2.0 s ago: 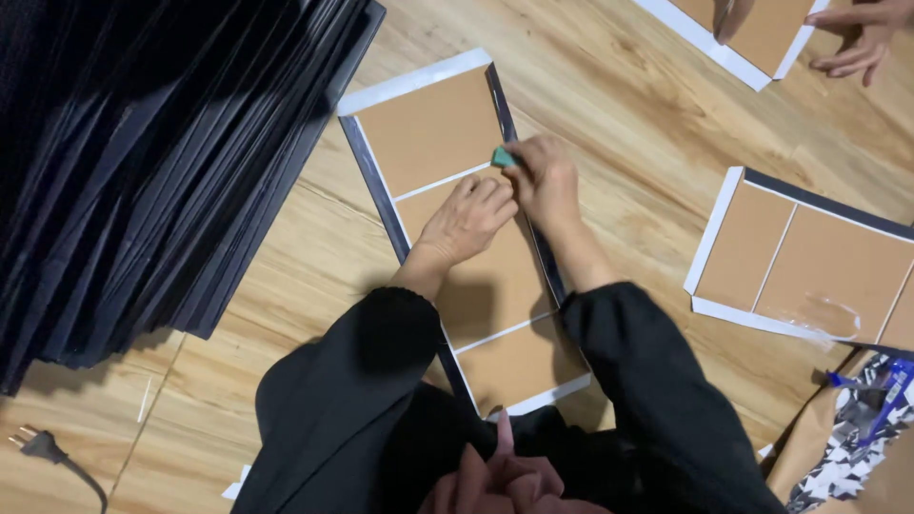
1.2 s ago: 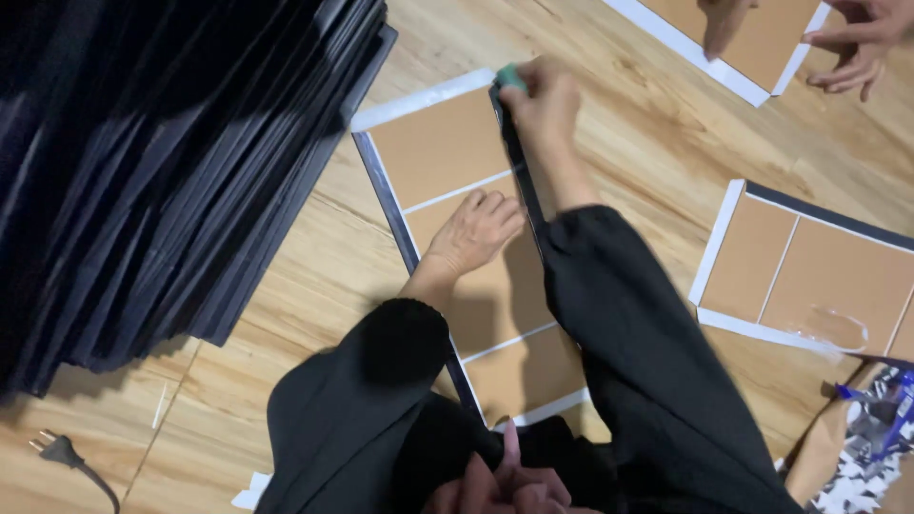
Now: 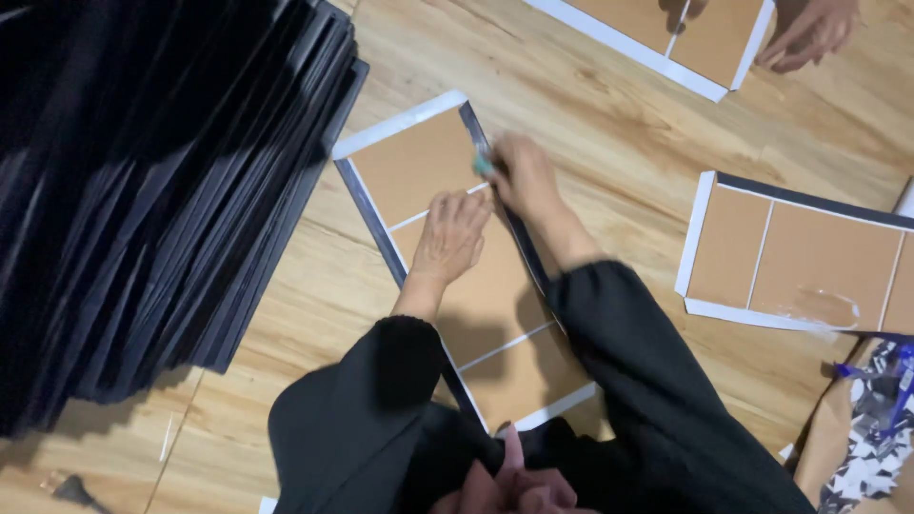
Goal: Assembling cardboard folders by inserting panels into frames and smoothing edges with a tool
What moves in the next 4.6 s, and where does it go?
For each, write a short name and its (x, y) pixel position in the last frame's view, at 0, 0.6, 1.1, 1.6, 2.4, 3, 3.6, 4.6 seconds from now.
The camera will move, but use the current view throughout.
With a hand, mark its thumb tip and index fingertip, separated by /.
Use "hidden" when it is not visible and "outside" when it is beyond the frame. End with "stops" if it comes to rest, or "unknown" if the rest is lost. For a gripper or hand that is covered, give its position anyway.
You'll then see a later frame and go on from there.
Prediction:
green smoothing tool: (484, 164) (518, 279) (551, 334) (579, 380) (638, 362) (590, 408) (577, 352) (655, 382)
black-edged cardboard folder panel: (463, 268) (466, 268) (462, 264) (469, 265) (482, 280) (484, 294) (471, 280) (492, 314)
left hand: (481, 229)/(494, 205) (490, 226)/(516, 193) (506, 237)/(526, 209) (540, 322)/(554, 281) (573, 394)/(595, 363) (553, 360)/(546, 332) (414, 299)/(397, 296) (584, 363)/(605, 313)
right hand: (489, 169)/(493, 156) (523, 275)/(526, 264) (549, 345)/(556, 335) (577, 385)/(581, 372) (628, 366)/(645, 354) (597, 404)/(598, 389) (544, 380)/(556, 337) (638, 361)/(638, 363)

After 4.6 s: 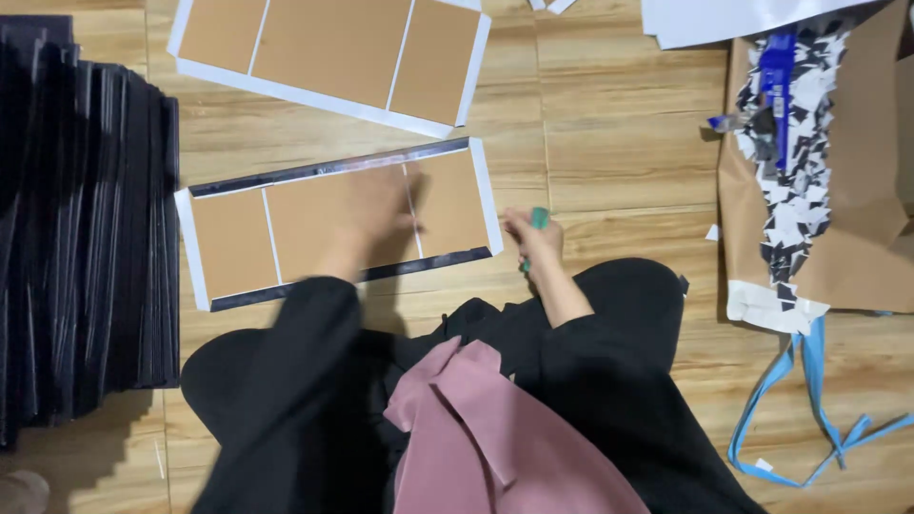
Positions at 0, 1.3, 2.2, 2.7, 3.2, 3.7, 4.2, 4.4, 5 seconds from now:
green smoothing tool: (537, 226) (464, 170) (453, 195) (548, 254) (520, 245) (496, 238) (470, 240) (513, 255) (470, 237)
black-edged cardboard folder panel: (340, 223) (319, 220) (311, 223) (313, 228) (352, 97) (337, 226) (331, 220) stops
left hand: (428, 224)/(421, 173) (448, 223)/(458, 211) (430, 207)/(437, 162) (468, 206)/(464, 207) (31, 0)/outside (355, 216)/(294, 175) (446, 260)/(433, 166) (439, 263)/(464, 172) (444, 244)/(484, 178)
right hand: (506, 213)/(520, 219) (470, 179)/(471, 172) (467, 200)/(462, 188) (545, 245)/(534, 226) (583, 180)/(543, 175) (480, 254)/(493, 233) (444, 245)/(476, 200) (427, 270)/(467, 206) (453, 253)/(466, 205)

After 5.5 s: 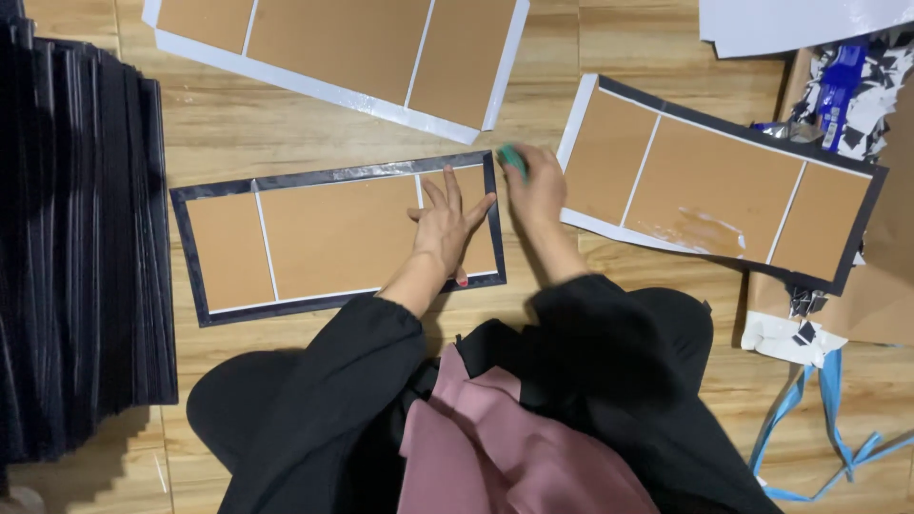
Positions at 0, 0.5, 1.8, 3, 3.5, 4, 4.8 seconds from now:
green smoothing tool: (513, 160) (500, 219) (510, 179) (478, 200) (452, 178) (450, 215) (350, 233)
black-edged cardboard folder panel: (338, 237) (340, 236) (340, 240) (340, 235) (341, 256) (332, 250) (294, 249)
left hand: (453, 280)/(494, 192) (457, 281)/(487, 194) (456, 281)/(470, 193) (461, 285)/(466, 182) (308, 254)/(290, 187) (331, 251)/(324, 179) (298, 272)/(246, 174)
right hand: (506, 167)/(512, 147) (500, 230)/(504, 214) (501, 194)/(502, 179) (475, 211)/(475, 193) (455, 214)/(459, 175) (451, 226)/(450, 212) (357, 223)/(344, 227)

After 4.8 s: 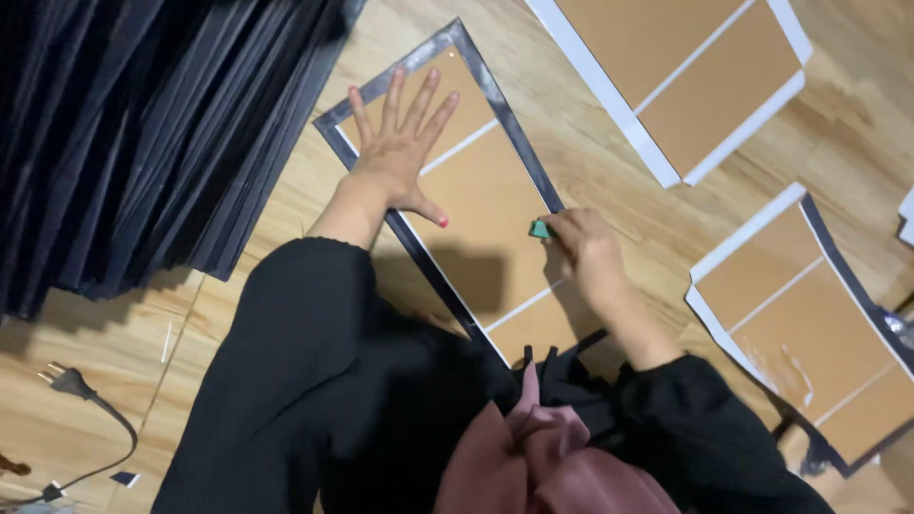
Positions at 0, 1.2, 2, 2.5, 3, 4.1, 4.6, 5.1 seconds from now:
green smoothing tool: (540, 228) (596, 319) (807, 354) (775, 271) (844, 279) (679, 278) (633, 289) (651, 288)
black-edged cardboard folder panel: (464, 207) (480, 225) (680, 206) hidden hidden hidden hidden hidden
glue-smeared cardboard folder panel: (807, 331) (807, 331) (807, 331) (811, 332) (775, 344) (495, 183) (481, 184) (485, 188)
left hand: (445, 228)/(459, 98) (455, 214)/(526, 126) (623, 241)/(623, 189) unknown
right hand: (553, 224)/(537, 218) (610, 322)/(604, 309) (773, 353)/(775, 320) (758, 265)/(787, 259) (810, 296)/(839, 282) (635, 289)/(686, 252) (610, 308)/(637, 276) (653, 297)/(649, 272)

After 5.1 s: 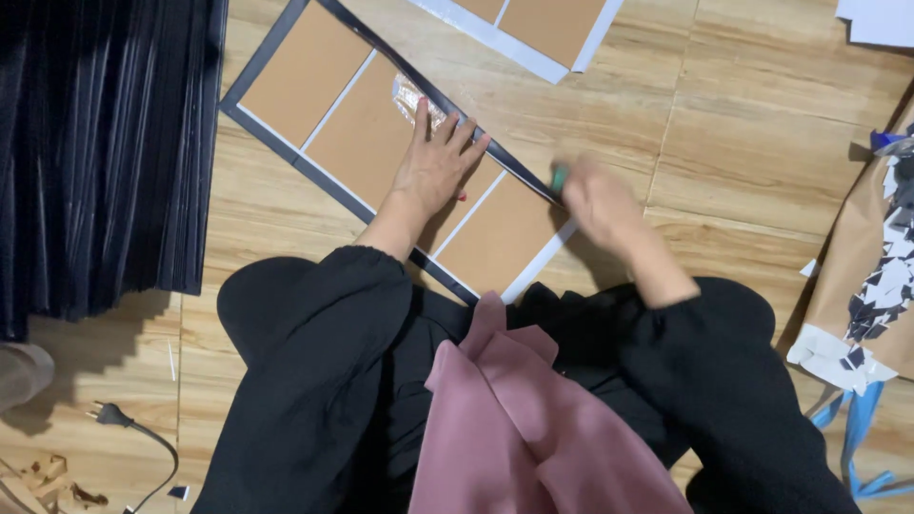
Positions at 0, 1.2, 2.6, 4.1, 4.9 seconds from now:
green smoothing tool: (558, 177) (504, 157) (492, 179) (493, 208) (603, 21)
glue-smeared cardboard folder panel: (400, 150) (416, 153) (416, 155) (422, 161) (421, 170)
left hand: (463, 196)/(486, 139) (391, 170)/(402, 40) (390, 172)/(411, 53) (381, 172)/(363, 51) (414, 234)/(353, 130)
right hand: (560, 183)/(555, 163) (509, 157)/(512, 155) (506, 173)/(494, 174) (494, 205)/(488, 195) (624, 2)/(618, 9)

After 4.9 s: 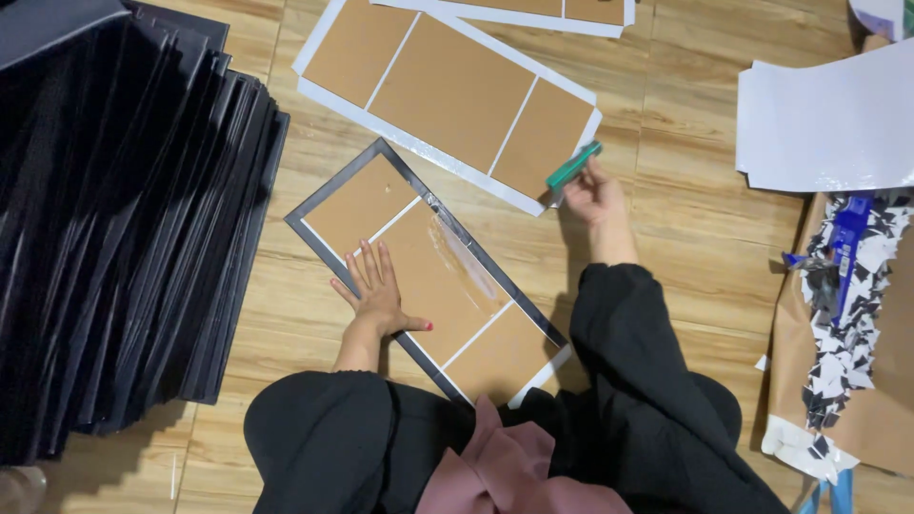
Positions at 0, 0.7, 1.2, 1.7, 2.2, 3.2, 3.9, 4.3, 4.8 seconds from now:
green smoothing tool: (574, 166) (587, 142) (482, 181) (488, 176) (411, 164) (476, 267) (510, 243) (506, 305) (444, 221)
black wiping cloth: hidden hidden hidden (383, 168) (383, 168) (469, 284) (497, 280) (491, 279) (434, 222)
right hand: (589, 154)/(585, 158) (591, 132)/(594, 135) (488, 193)/(490, 180) (493, 186)/(498, 172) (385, 171)/(406, 145) (481, 280)/(476, 270) (503, 267)/(498, 242) (507, 316)/(495, 278) (450, 232)/(440, 214)

